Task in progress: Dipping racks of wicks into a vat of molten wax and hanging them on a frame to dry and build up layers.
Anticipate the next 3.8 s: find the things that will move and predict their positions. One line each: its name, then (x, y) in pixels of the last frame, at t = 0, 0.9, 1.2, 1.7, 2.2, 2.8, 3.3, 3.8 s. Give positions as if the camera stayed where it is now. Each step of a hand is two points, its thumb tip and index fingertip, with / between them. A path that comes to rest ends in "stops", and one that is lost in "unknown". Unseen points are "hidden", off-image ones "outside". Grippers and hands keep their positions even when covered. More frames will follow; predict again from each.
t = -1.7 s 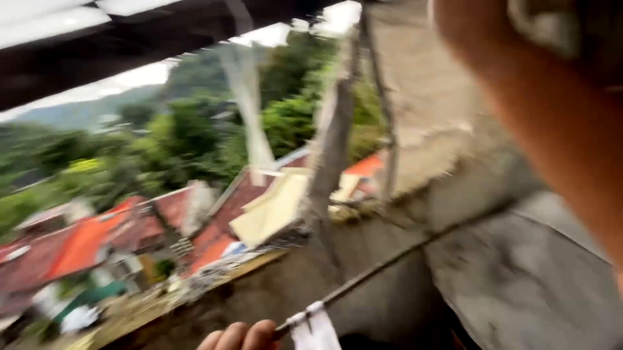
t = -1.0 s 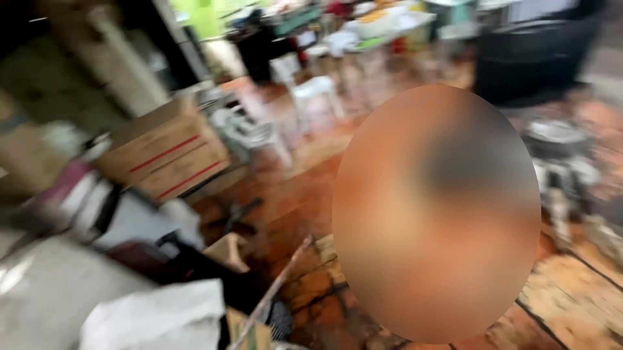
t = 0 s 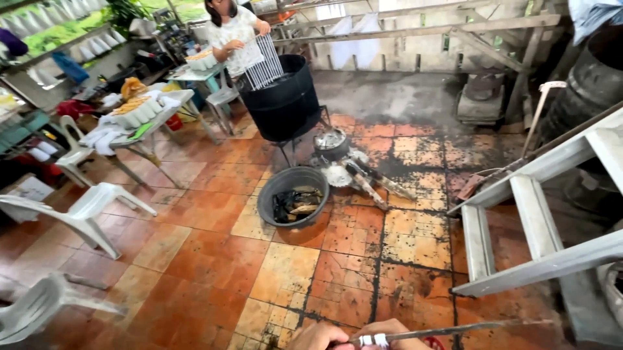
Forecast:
wooden stick with bunched white wicks: (378, 339) (422, 185) (414, 154) (437, 113) (457, 74) (434, 43) (422, 16) outside
left hand: (351, 337)/(348, 339) (415, 206)/(417, 204) (403, 170)/(407, 162) (405, 132)/(398, 134) (416, 84)/(413, 88) (416, 42)/(412, 52) (400, 24)/(400, 28) outside
right hand: (364, 343)/(348, 340) (409, 174)/(399, 176) (406, 145)/(401, 153) (432, 105)/(426, 114) (449, 83)/(447, 72) (426, 46)/(423, 52) (418, 12)/(412, 21) outside

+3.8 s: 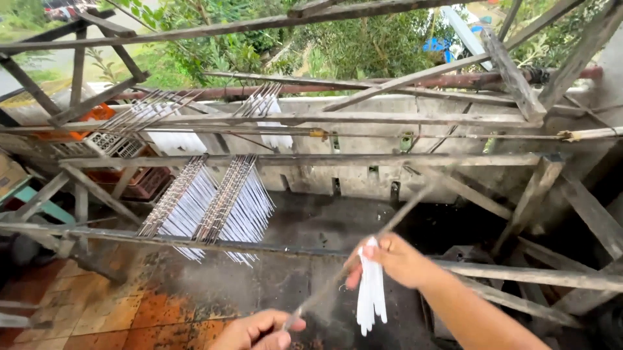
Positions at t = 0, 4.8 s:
right hand: (363, 249)/(351, 277) outside

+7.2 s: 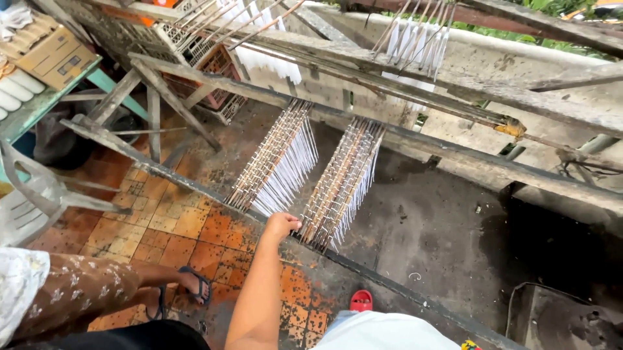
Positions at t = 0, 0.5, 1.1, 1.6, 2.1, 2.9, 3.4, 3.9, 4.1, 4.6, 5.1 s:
wooden stick with a row of evenly spaced hanging wicks: (325, 175) (305, 147) (228, 144) (217, 346) outside outside outside outside outside outside outside
left hand: (300, 224)/(297, 220) (277, 206)/(275, 205) (137, 236)/(133, 236) outside outside outside outside outside outside outside outside

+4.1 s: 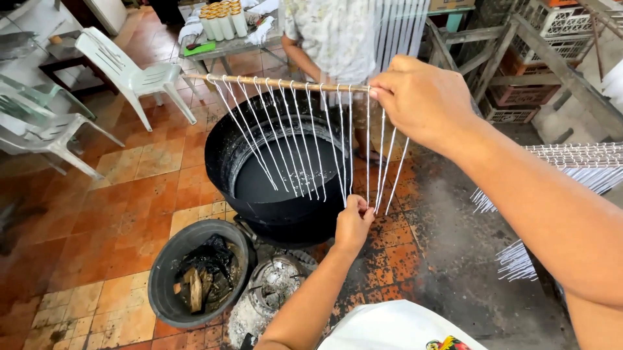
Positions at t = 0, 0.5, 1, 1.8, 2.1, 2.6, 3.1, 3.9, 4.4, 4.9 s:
wooden stick with a row of evenly spaced hanging wicks: (307, 105) (305, 106) (302, 97) (304, 94) (307, 92) (333, 120) (363, 132) (381, 126) (360, 109) (319, 98)
left hand: (370, 210)/(365, 209) (373, 209)/(373, 199) (359, 234)/(368, 224) (343, 188)/(343, 194) (344, 218)/(349, 219) (263, 169)/(271, 162) (325, 117)/(329, 110) (312, 115)/(313, 118) (306, 101)/(305, 106) (286, 86)/(283, 85)
right hand: (376, 87)/(370, 90) (370, 86)/(365, 86) (376, 78)/(375, 86) (384, 79)/(381, 83) (389, 76)/(385, 77) (414, 104)/(413, 103) (445, 118)/(446, 116) (475, 93)/(474, 92) (441, 76)/(441, 74) (391, 64)/(392, 64)

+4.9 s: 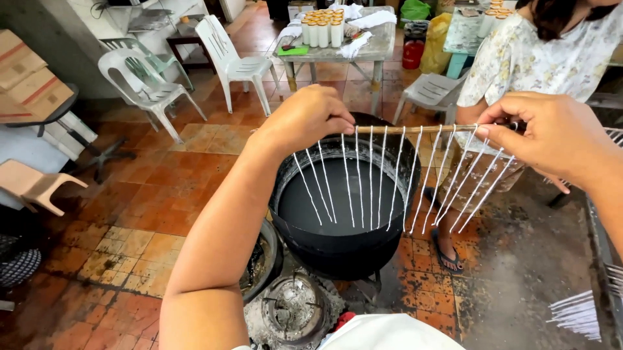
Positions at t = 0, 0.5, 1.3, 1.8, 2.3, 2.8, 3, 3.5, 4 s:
wooden stick with a row of evenly spaced hanging wicks: (385, 146) (360, 134) (351, 128) (365, 118) (368, 126) (348, 101) (336, 118) (332, 183) (337, 194)
left hand: (351, 126)/(350, 123) (329, 115)/(329, 108) (345, 110)/(342, 112) (360, 100)/(355, 108) (348, 113)/(348, 88) (307, 92)/(306, 93) (310, 116)/(304, 113) (321, 180)/(319, 179) (328, 193)/(328, 193)
right hand: (483, 130)/(485, 130) (451, 114)/(455, 113) (438, 109)/(442, 111) (508, 75)/(494, 56) (492, 103)/(497, 109) (440, 88)/(457, 60) (430, 114)/(438, 105) (392, 214)/(391, 209) (388, 229)/(388, 228)

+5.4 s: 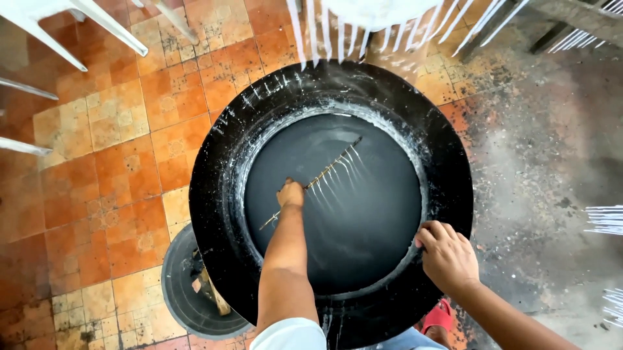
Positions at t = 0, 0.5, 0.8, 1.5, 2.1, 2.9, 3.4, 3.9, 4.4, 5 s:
wooden stick with a row of evenly spaced hanging wicks: (313, 183) (323, 198) (337, 215) outside outside outside outside (329, 274) (335, 220) (326, 190)
left hand: (304, 190)/(305, 190) (305, 204)/(306, 206) (299, 224)/(292, 228) outside outside outside outside (295, 292)/(286, 289) (320, 222)/(318, 217) (318, 193)/(319, 193)
right hand: (432, 247)/(420, 247) (415, 238)/(421, 237) (450, 231)/(458, 224) outside/(513, 345) outside unknown

